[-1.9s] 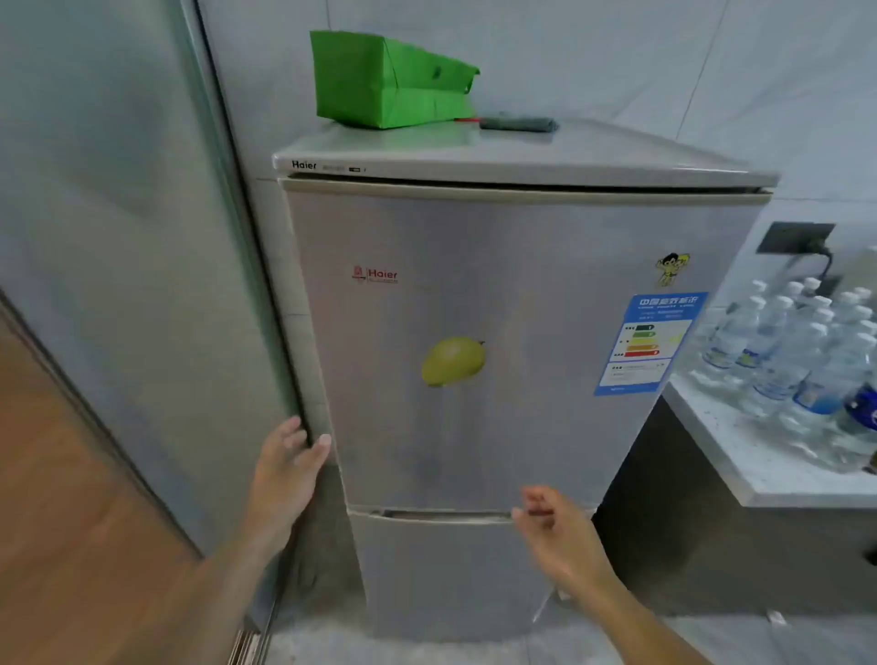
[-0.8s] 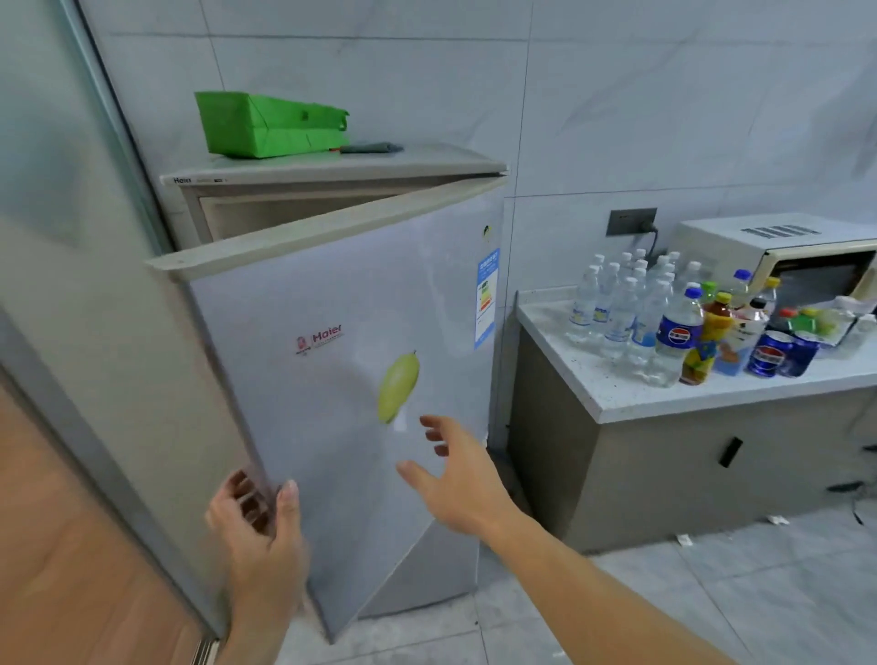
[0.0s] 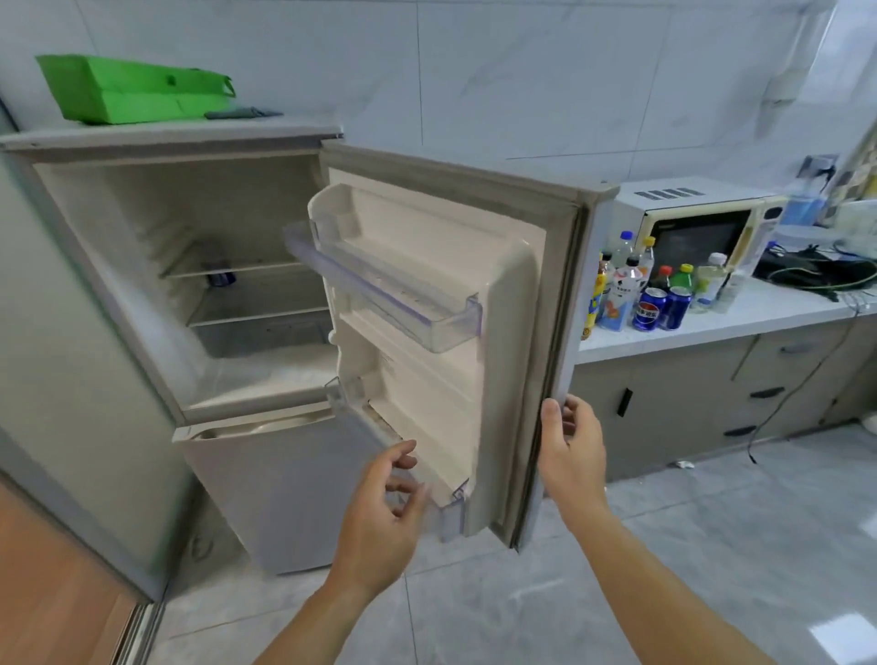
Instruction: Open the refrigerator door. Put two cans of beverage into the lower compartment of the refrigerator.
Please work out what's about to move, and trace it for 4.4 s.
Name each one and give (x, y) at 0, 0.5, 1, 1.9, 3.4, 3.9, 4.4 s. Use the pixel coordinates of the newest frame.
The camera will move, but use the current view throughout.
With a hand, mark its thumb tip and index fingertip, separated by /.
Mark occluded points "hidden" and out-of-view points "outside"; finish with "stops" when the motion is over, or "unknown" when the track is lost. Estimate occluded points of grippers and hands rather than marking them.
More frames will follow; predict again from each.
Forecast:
upper refrigerator door: (445, 343) (476, 293) (463, 283) (437, 340) stops
blue Pepsi can: (648, 310) (648, 310) (648, 310) (648, 310) (647, 310) (651, 343) (629, 440)
blue Pepsi can: (674, 308) (674, 308) (674, 308) (674, 308) (677, 302) (683, 313) (648, 384)
left hand: (424, 486)/(415, 446) (471, 405)/(465, 382) (511, 370)/(507, 356) (610, 359)/(615, 352) (668, 312)/(644, 302) (676, 345)/(647, 334) (656, 437)/(620, 427)
right hand: (548, 402)/(553, 399) (617, 311)/(601, 318) (598, 281)/(591, 282) (666, 341)/(667, 346) (670, 311)/(673, 300) (675, 327)/(677, 307) (654, 405)/(636, 376)

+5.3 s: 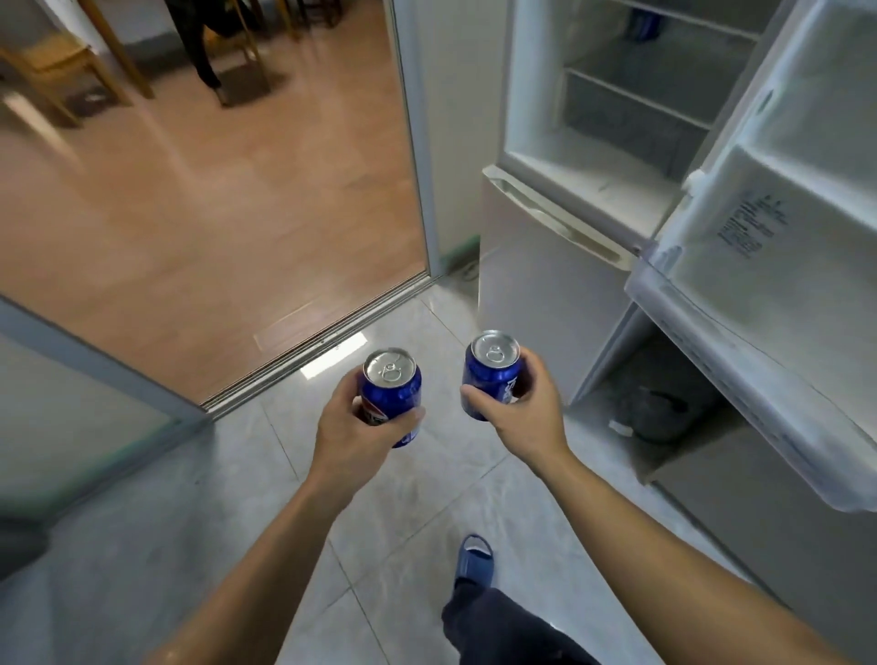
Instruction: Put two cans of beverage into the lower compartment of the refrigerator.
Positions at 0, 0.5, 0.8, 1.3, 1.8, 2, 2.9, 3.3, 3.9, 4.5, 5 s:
blue Pepsi can: (391, 394) (371, 233) (407, 145) (525, 67) (556, 67) (552, 70) (616, 30) (611, 35) (610, 50) stops
blue Pepsi can: (491, 372) (453, 230) (482, 161) (594, 86) (618, 41) (625, 28) hidden hidden hidden hidden (638, 34)
left hand: (422, 418)/(388, 369) (396, 258)/(377, 220) (420, 165)/(413, 137) (535, 79)/(528, 58) (567, 74)/(551, 60) (564, 75)/(547, 59) (617, 35)/(599, 19) (606, 40)/(598, 11) (560, 71)/(571, 52) (535, 91)/(542, 88) (510, 198)/(510, 196)
right hand: (461, 392)/(497, 348) (433, 254)/(468, 227) (460, 186)/(497, 161) (568, 94)/(610, 85) (599, 52)/(622, 33) (603, 41)/(633, 25) (647, 42)/(639, 35) (611, 53)/(624, 41) (604, 40)/(626, 41) (582, 79)/(583, 78) (543, 242)/(548, 244)

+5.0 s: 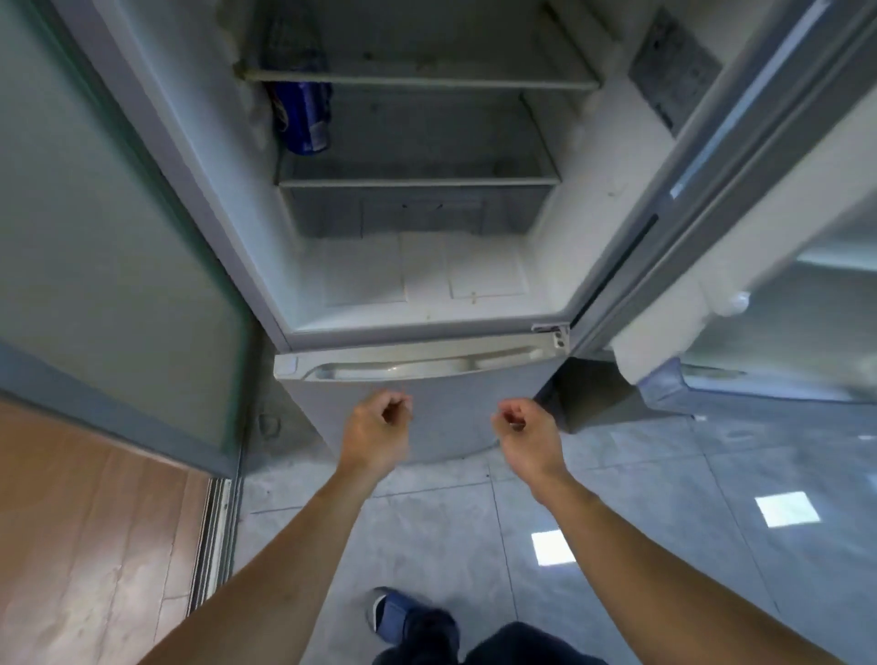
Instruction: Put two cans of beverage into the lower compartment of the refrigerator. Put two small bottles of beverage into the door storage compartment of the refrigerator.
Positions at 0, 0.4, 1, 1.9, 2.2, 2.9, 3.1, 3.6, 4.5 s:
left hand: (406, 405)/(414, 409) (475, 562)/(482, 556) (512, 660)/(509, 657) (769, 613)/(760, 608) (780, 578)/(773, 576) outside outside outside outside
right hand: (494, 416)/(496, 412) (666, 646)/(667, 644) outside outside outside outside outside outside outside

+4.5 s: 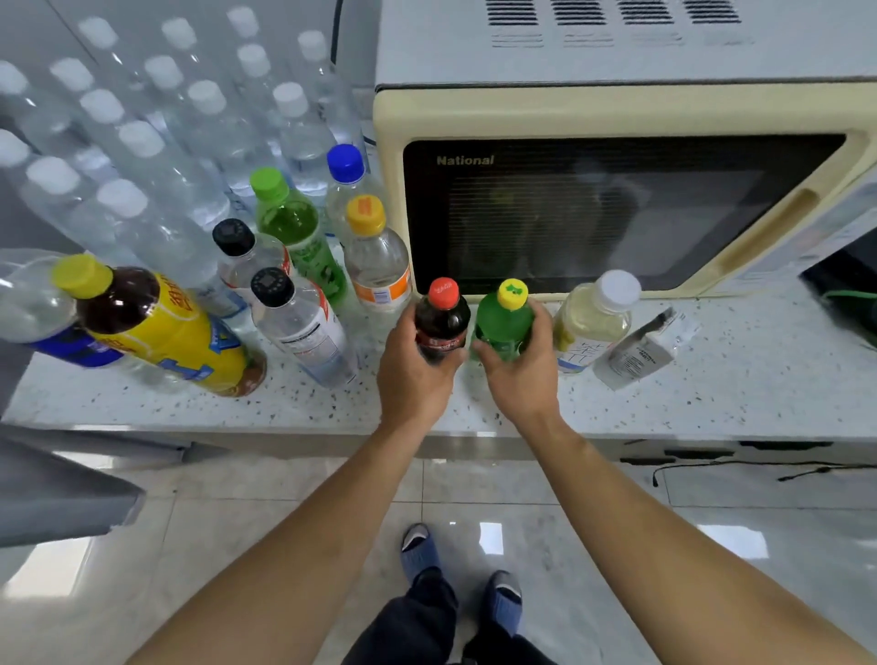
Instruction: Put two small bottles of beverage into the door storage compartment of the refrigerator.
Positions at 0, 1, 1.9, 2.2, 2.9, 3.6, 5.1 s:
small cola bottle with red cap: (441, 324) (280, 594) outside outside outside outside hidden
small green bottle with yellow cap: (504, 322) (406, 497) outside outside outside outside hidden
left hand: (470, 347)/(426, 299) (319, 595)/(263, 580) outside outside outside outside outside
right hand: (473, 344)/(512, 302) (382, 553)/(401, 501) outside outside outside outside outside

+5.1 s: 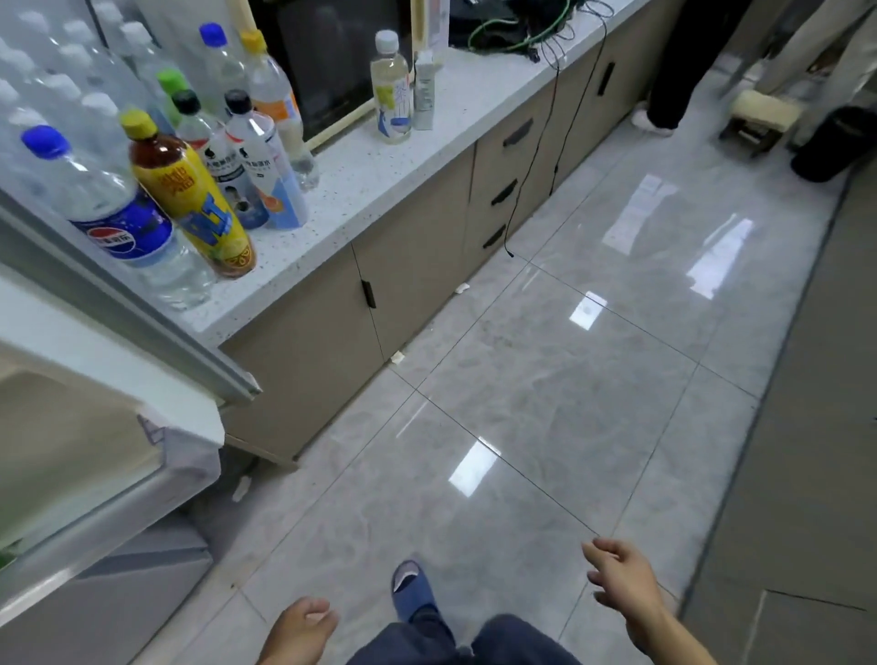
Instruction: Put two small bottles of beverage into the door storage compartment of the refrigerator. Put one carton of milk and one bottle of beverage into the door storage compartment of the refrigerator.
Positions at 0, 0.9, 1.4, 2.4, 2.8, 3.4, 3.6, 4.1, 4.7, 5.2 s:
pale drink bottle with white cap: (392, 91) (392, 91) (392, 91) (389, 89) (391, 98) (365, 291) (341, 379) (234, 660) outside outside
small white milk carton: (425, 92) (425, 92) (425, 92) (423, 89) (444, 84) (389, 222) (369, 273) (230, 480) outside outside
left hand: (338, 624)/(328, 622) (393, 383)/(396, 387) (384, 315)/(384, 320) (412, 94)/(377, 73) (407, 82)/(386, 83) (349, 277)/(363, 269) (323, 366)/(333, 359) (227, 629)/(204, 644) (3, 650)/outside outside
right hand: (583, 551)/(591, 551) (598, 355)/(602, 362) (528, 262)/(533, 265) (414, 89)/(423, 76) (439, 72)/(450, 71) (375, 183)/(368, 219) (340, 252)/(346, 273) (189, 503)/(182, 493) outside outside

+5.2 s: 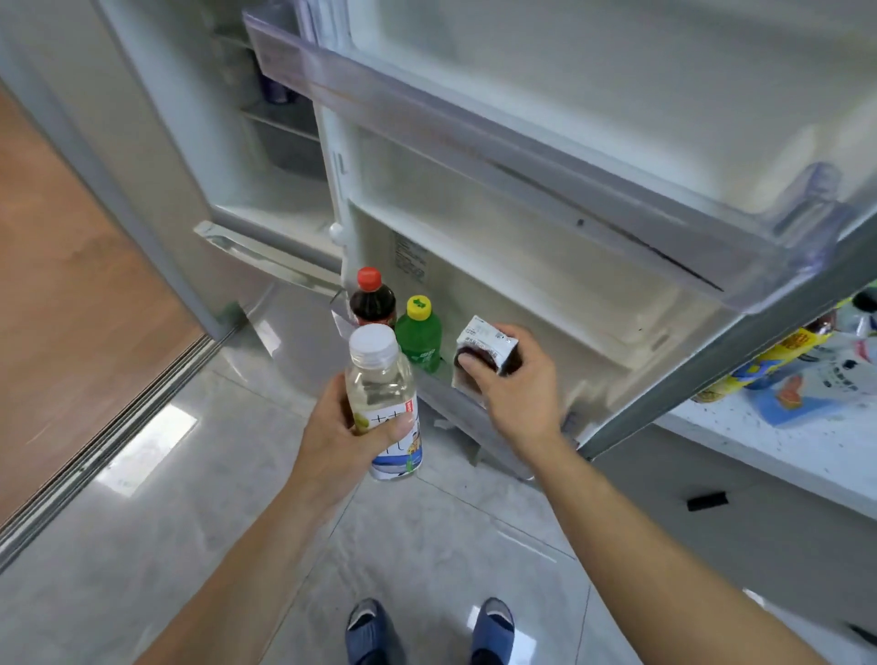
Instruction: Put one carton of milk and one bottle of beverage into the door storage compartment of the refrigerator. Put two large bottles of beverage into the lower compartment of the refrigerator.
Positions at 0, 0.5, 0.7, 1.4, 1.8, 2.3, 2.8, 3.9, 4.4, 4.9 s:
pale drink bottle with white cap: (384, 404) (364, 424) (382, 427) (534, 392) (532, 396) (523, 409) (534, 411) stops
small white milk carton: (482, 355) (454, 367) (459, 366) (458, 366) (458, 366) (458, 366) (458, 366) (458, 366) (458, 366) hidden
large iced tea bottle with yellow label: (761, 362) (761, 362) (761, 362) (761, 362) (761, 362) (761, 362) (761, 362) (761, 362) (761, 362) (762, 341)
left hand: (416, 428)/(389, 378) (375, 453)/(365, 399) (395, 457)/(386, 400) (543, 451)/(549, 356) (445, 380)/(447, 358) (433, 420)/(439, 404) (486, 462)/(495, 447) (763, 508)/(756, 475) (735, 343)/(658, 308) (743, 338)/(673, 289)
right hand: (458, 356)/(481, 334) (441, 367)/(458, 349) (450, 365)/(465, 344) (521, 371)/(562, 353) (508, 374)/(555, 360) (507, 373)/(558, 370) (534, 438)/(555, 418) (833, 582)/(841, 584) (765, 377)/(802, 352) (729, 365)/(776, 326)

